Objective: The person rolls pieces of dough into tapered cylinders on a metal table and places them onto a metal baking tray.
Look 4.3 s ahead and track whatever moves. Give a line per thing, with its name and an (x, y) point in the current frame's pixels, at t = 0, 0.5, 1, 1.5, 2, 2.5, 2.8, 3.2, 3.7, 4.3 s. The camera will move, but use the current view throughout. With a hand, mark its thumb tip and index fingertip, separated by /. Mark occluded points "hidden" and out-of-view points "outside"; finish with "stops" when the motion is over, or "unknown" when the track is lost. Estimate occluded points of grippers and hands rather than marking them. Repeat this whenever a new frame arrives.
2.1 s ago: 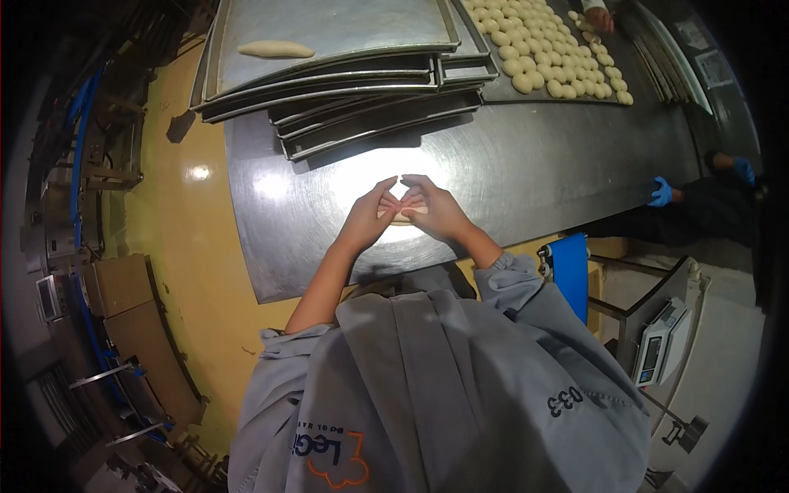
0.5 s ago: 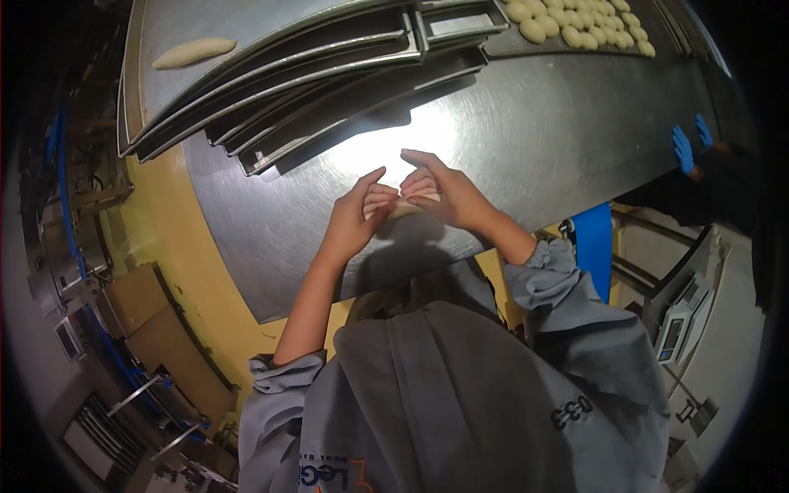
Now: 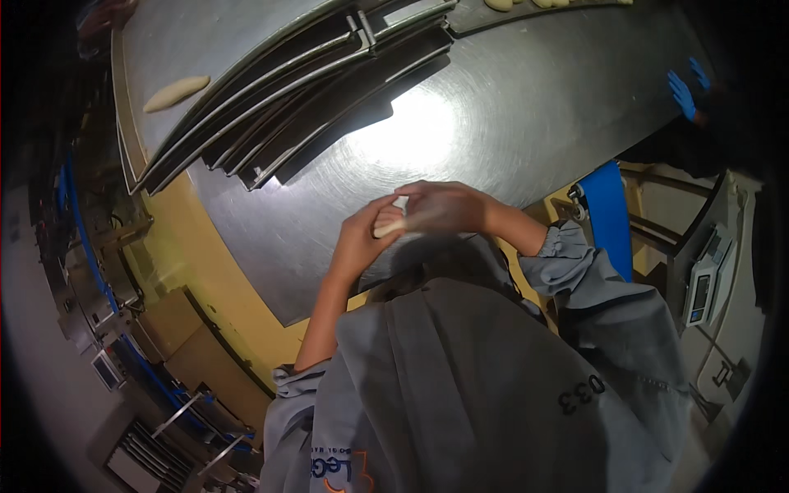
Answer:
tapered dough piece: (402, 224) (410, 196) (417, 198) (427, 202) (423, 221) (423, 214) (414, 220) (396, 231) (405, 222) hidden
left hand: (398, 229)/(393, 196) (383, 216)/(377, 196) (366, 222)/(364, 206) (376, 201)/(370, 171) (403, 227)/(396, 192) (380, 219)/(371, 193) (379, 209)/(386, 205) (382, 214)/(381, 207) (378, 223)/(372, 198) (267, 113)/(264, 84)
right hand: (419, 223)/(399, 200) (434, 200)/(413, 175) (451, 190)/(435, 171) (426, 172)/(408, 141) (418, 221)/(406, 195) (428, 212)/(412, 185) (422, 197)/(414, 203) (408, 216)/(407, 211) (431, 205)/(411, 169) (374, 108)/(349, 3)

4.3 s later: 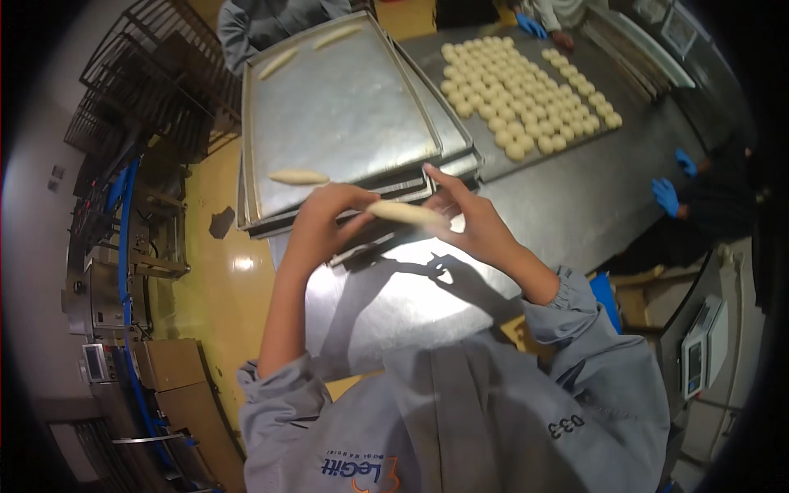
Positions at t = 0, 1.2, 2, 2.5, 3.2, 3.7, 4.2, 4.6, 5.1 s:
tapered dough piece: (407, 213) (372, 144) stops
left hand: (370, 216)/(374, 198) (343, 142)/(343, 137) (275, 181)/(282, 164) (284, 169)/(288, 161) (272, 169)/(269, 167) (266, 171)/(266, 156) (303, 192)/(307, 162) (300, 206)/(287, 177) (464, 333)/(451, 307)
right hand: (430, 227)/(428, 164) (413, 156)/(411, 146) (344, 170)/(339, 144) (331, 178)/(319, 138) (340, 182)/(344, 175) (346, 180)/(345, 170) (479, 253)/(475, 246) (507, 196)/(506, 187) (445, 123)/(460, 108)

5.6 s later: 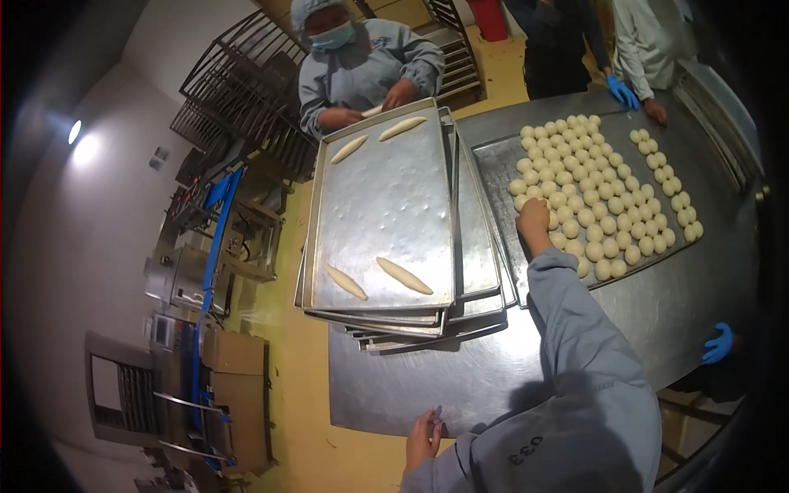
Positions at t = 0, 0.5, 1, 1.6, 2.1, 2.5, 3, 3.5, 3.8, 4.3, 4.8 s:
tapered dough piece: (534, 203) (480, 374) (413, 397) (420, 397) (436, 389) (433, 392) (431, 396) (435, 398) (431, 404) (429, 430) (438, 411)
left hand: (438, 424)/(431, 406) (432, 395)/(433, 379) (395, 400)/(408, 389) (414, 399)/(416, 388) (421, 396)/(423, 389) (399, 397)/(403, 382) (428, 424)/(429, 410) (426, 387)/(433, 378) (427, 406)/(430, 392) (424, 434)/(426, 420) (416, 416)/(422, 398)
right hand: (525, 213)/(538, 205) (488, 364)/(478, 359) (412, 405)/(414, 389) (424, 400)/(429, 389) (449, 397)/(446, 390) (466, 396)/(464, 385) (440, 421)/(435, 411) (437, 387)/(438, 370) (432, 406)/(431, 384) (433, 434)/(430, 411) (448, 415)/(436, 399)

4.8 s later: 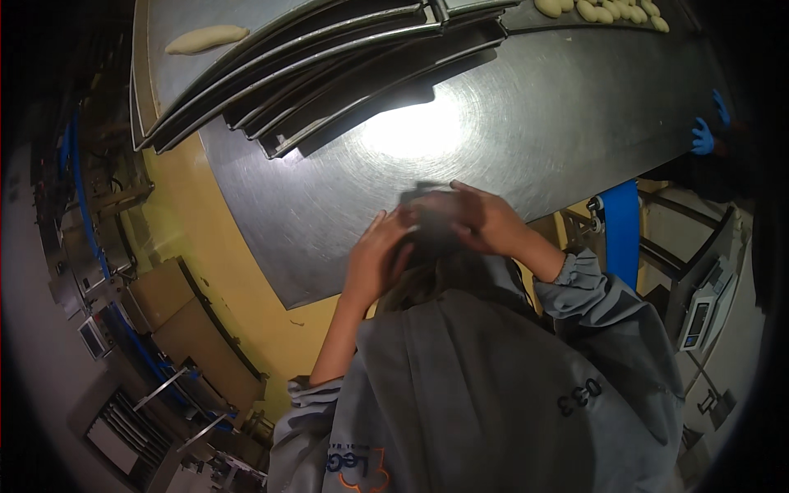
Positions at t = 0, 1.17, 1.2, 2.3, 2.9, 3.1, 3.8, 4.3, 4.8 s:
tapered dough piece: (433, 214) (417, 223) (415, 223) (419, 230) (418, 217) (421, 210) (407, 192) stops
left hand: (401, 237)/(400, 203) (395, 218)/(376, 184) (400, 225)/(386, 191) (416, 241)/(398, 184) (401, 228)/(396, 205) (393, 215)/(398, 208) (390, 215)/(387, 194) (375, 210)/(370, 196) (363, 220)/(360, 205)
right hand: (453, 214)/(430, 191) (440, 221)/(418, 181) (440, 225)/(416, 187) (429, 237)/(409, 196) (437, 219)/(415, 189) (437, 206)/(423, 199) (430, 205)/(411, 183) (448, 196)/(433, 176) (466, 196)/(454, 178)

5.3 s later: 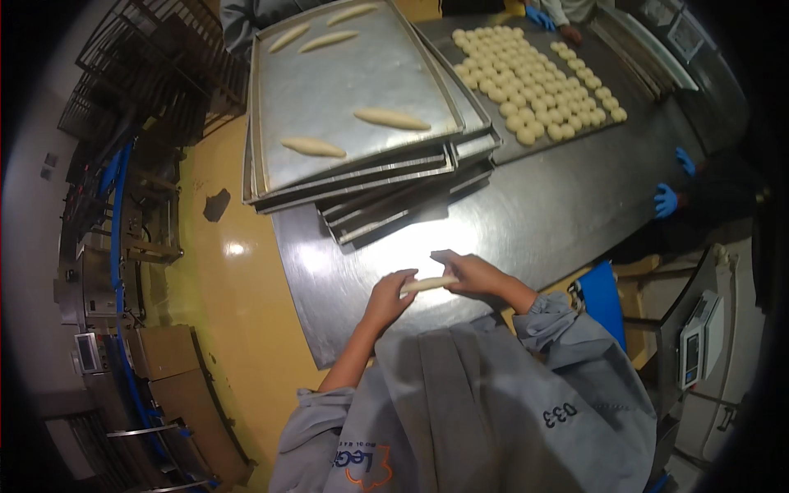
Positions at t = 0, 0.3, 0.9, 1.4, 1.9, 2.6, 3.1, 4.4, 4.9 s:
tapered dough piece: (429, 283) (401, 222) (339, 95) stops
dough piece: hidden hidden hidden hidden hidden hidden hidden (526, 120) (413, 280)
left hand: (413, 293)/(414, 272) (382, 233)/(384, 202) (316, 109)/(316, 91) (306, 104)/(306, 98) (298, 110)/(299, 108) (332, 315)/(311, 301) (373, 324)/(356, 304) (378, 317)/(361, 302) (407, 283)/(405, 267)
right hand: (449, 286)/(433, 256) (432, 229)/(407, 194) (365, 95)/(347, 64) (377, 90)/(370, 81) (385, 83)/(381, 80) (515, 240)/(514, 236) (481, 116)/(486, 107) (538, 118)/(522, 113) (417, 289)/(413, 259)

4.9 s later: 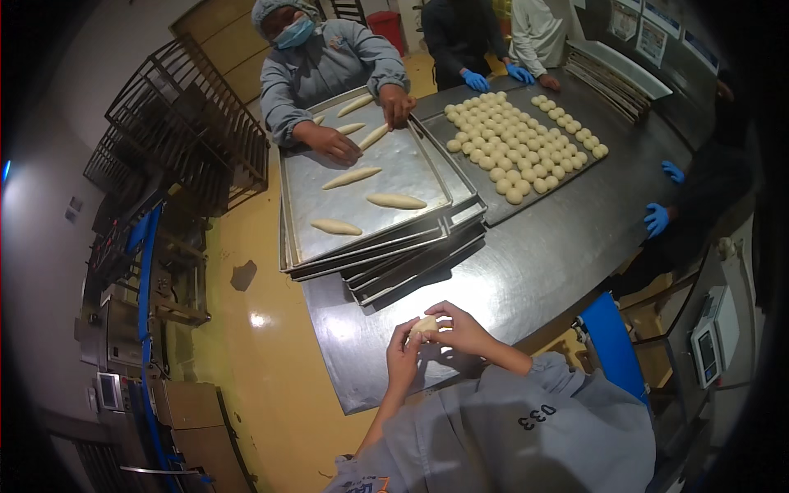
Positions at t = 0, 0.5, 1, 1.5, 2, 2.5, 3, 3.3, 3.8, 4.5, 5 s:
dough piece: (424, 329) (444, 318) (450, 318) (454, 324) (452, 324) (456, 328) (454, 327) (456, 328) (465, 363) (461, 328) (458, 329)
left hand: (420, 332)/(418, 320) (443, 323)/(437, 313) (442, 324)/(438, 314) (427, 350)/(435, 335) (453, 359)/(455, 336) (439, 343)/(436, 321) (432, 317)/(432, 304) (443, 328)/(438, 315) (462, 373)/(457, 354) (449, 347)/(449, 326) (450, 338)/(439, 316)
right hand: (427, 335)/(424, 313) (450, 319)/(447, 310) (460, 316)/(458, 309) (488, 324)/(478, 315) (469, 343)/(458, 331) (474, 338)/(469, 311) (458, 307)/(449, 294) (454, 322)/(445, 308) (473, 364)/(462, 347) (475, 334)/(460, 320) (461, 330)/(447, 305)

